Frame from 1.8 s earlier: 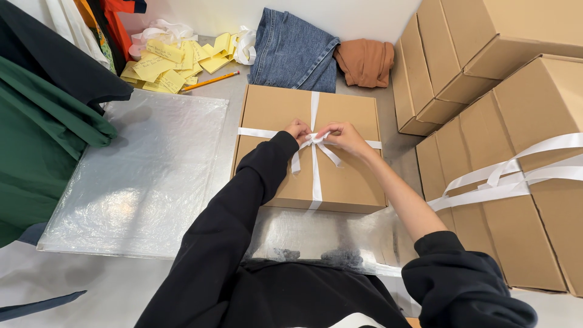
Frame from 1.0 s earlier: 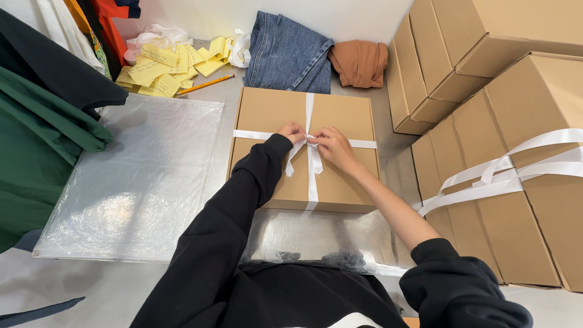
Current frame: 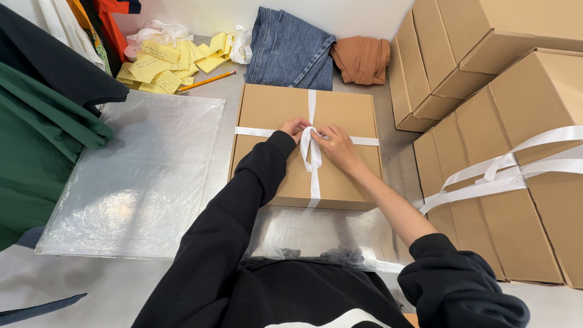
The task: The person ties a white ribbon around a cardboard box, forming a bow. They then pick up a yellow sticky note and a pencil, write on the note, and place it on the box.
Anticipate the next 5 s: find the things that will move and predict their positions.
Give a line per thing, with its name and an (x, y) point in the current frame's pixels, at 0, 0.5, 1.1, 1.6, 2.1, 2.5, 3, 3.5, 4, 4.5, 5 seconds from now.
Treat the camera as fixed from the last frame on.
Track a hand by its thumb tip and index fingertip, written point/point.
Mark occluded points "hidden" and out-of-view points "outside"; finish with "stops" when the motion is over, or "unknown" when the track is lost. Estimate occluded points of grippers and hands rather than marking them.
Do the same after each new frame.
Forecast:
left hand: (304, 132)/(312, 124) (292, 134)/(293, 130) (285, 129)/(288, 124) (295, 125)/(292, 124) (295, 125)/(294, 121) (293, 130)/(296, 122) (289, 135)/(287, 132) (276, 126)/(277, 120) (300, 130)/(298, 124) (297, 143)/(293, 136) (293, 149)/(292, 144)
right hand: (320, 137)/(311, 134) (330, 136)/(322, 140) (332, 131)/(331, 133) (324, 124)/(324, 128) (326, 143)/(329, 114) (327, 137)/(325, 131) (329, 130)/(327, 133) (343, 139)/(336, 130) (326, 142)/(325, 141) (312, 142)/(315, 124) (320, 128)/(324, 125)

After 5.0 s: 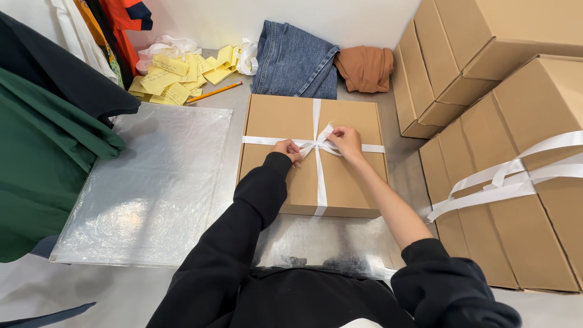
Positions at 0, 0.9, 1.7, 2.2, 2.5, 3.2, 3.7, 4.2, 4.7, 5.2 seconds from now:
white ribbon: (316, 144) (313, 144) (314, 156) stops
yellow sticky note: (177, 94) (177, 94) (177, 94) (177, 94) (177, 94) (177, 94) (177, 94) (179, 104) (183, 108) (189, 100)
yellow pencil: (214, 93) (214, 93) (214, 93) (214, 93) (214, 93) (214, 93) (214, 93) (215, 98) (206, 89) (198, 89)
left hand: (301, 157)/(299, 153) (286, 141)/(285, 143) (277, 177)/(278, 178) (223, 228)/(225, 229) (175, 240)/(178, 240) (156, 146)/(159, 148) (185, 120)/(186, 121) (197, 119)/(184, 105) (189, 107)/(187, 109) (197, 109)/(190, 104)
right hand: (327, 136)/(331, 133) (321, 169)/(332, 148) (345, 161)/(340, 165) (361, 168)/(353, 171) (348, 161)/(340, 164) (197, 126)/(199, 128) (205, 111)/(202, 106) (211, 114)/(213, 107) (204, 94)/(201, 93) (193, 97)/(183, 90)

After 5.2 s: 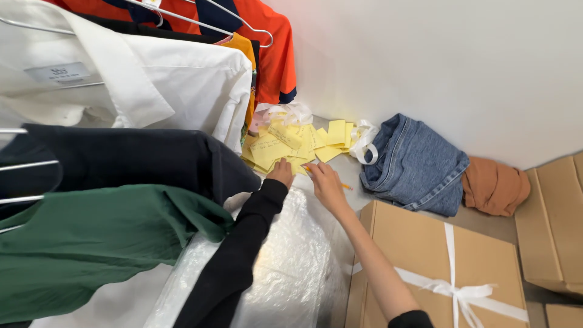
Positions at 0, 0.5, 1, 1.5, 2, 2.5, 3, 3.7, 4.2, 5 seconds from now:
yellow sticky note: (292, 164) (287, 162) (292, 224) outside outside outside outside outside outside outside
yellow pencil: (328, 177) (324, 180) (324, 273) outside outside outside outside outside outside outside
left hand: (292, 170)/(288, 165) (277, 176)/(274, 176) (273, 235)/(273, 230) outside outside outside outside outside outside outside
right hand: (311, 175)/(304, 166) (307, 168)/(309, 161) (329, 228)/(327, 216) (295, 296)/(302, 293) outside outside outside outside outside outside

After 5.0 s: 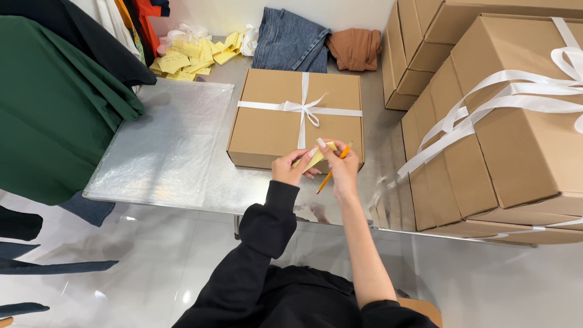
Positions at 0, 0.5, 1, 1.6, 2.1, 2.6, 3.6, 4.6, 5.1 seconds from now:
yellow sticky note: (315, 156) (338, 147) (297, 162) (250, 151) (245, 153) (233, 151) (266, 129) stops
yellow pencil: (333, 169) (357, 165) (321, 167) (287, 162) (269, 163) (257, 163) (318, 156) (296, 136) (303, 105)
left hand: (313, 152)/(314, 152) (249, 141)/(251, 139) (296, 161)/(298, 164) (224, 150)/(218, 146) (229, 150)/(231, 151) (207, 152)/(218, 150) (255, 130)/(255, 127) (258, 129)/(256, 128) (263, 134)/(256, 131)
right hand: (319, 142)/(321, 141) (353, 134)/(357, 133) (304, 139)/(300, 142) (266, 142)/(265, 145) (244, 145)/(246, 149) (246, 134)/(248, 146) (310, 121)/(323, 123) (290, 123)/(282, 114) (278, 110)/(282, 113)

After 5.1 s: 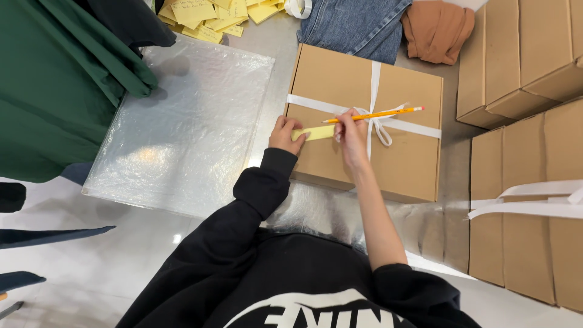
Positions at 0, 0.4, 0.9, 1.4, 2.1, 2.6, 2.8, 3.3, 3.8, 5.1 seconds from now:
yellow sticky note: (314, 133) (310, 136) (306, 141) (312, 138) stops
yellow pencil: (373, 115) (362, 120) (357, 132) (346, 143) (340, 129) stops
left hand: (307, 135)/(299, 129) (307, 139)/(297, 132) (306, 148)/(279, 134) stops
right hand: (337, 114)/(342, 119) (329, 117)/(332, 121) (319, 123)/(319, 130) (292, 128)/(303, 131) (297, 126)/(305, 138) (298, 130)/(306, 139) (298, 128)/(307, 139) (305, 128)/(311, 137) stops

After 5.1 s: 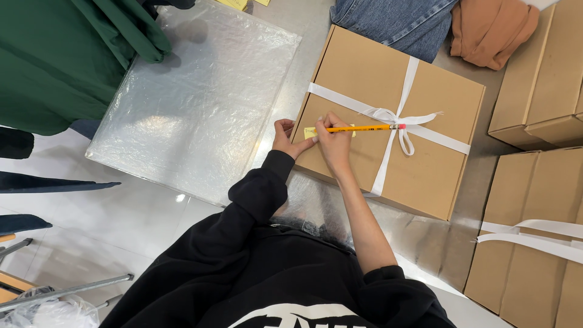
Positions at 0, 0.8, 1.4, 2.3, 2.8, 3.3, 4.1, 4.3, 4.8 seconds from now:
yellow pencil: (363, 128) (364, 129) (364, 129) (379, 130) (371, 126) stops
left hand: (316, 140)/(290, 122) (316, 140)/(289, 123) (315, 140)/(289, 123) (321, 139)/(309, 127) stops
right hand: (320, 121)/(325, 132) (322, 123)/(327, 133) (322, 124)/(328, 133) (324, 111)/(337, 117) (327, 118)/(334, 131) stops

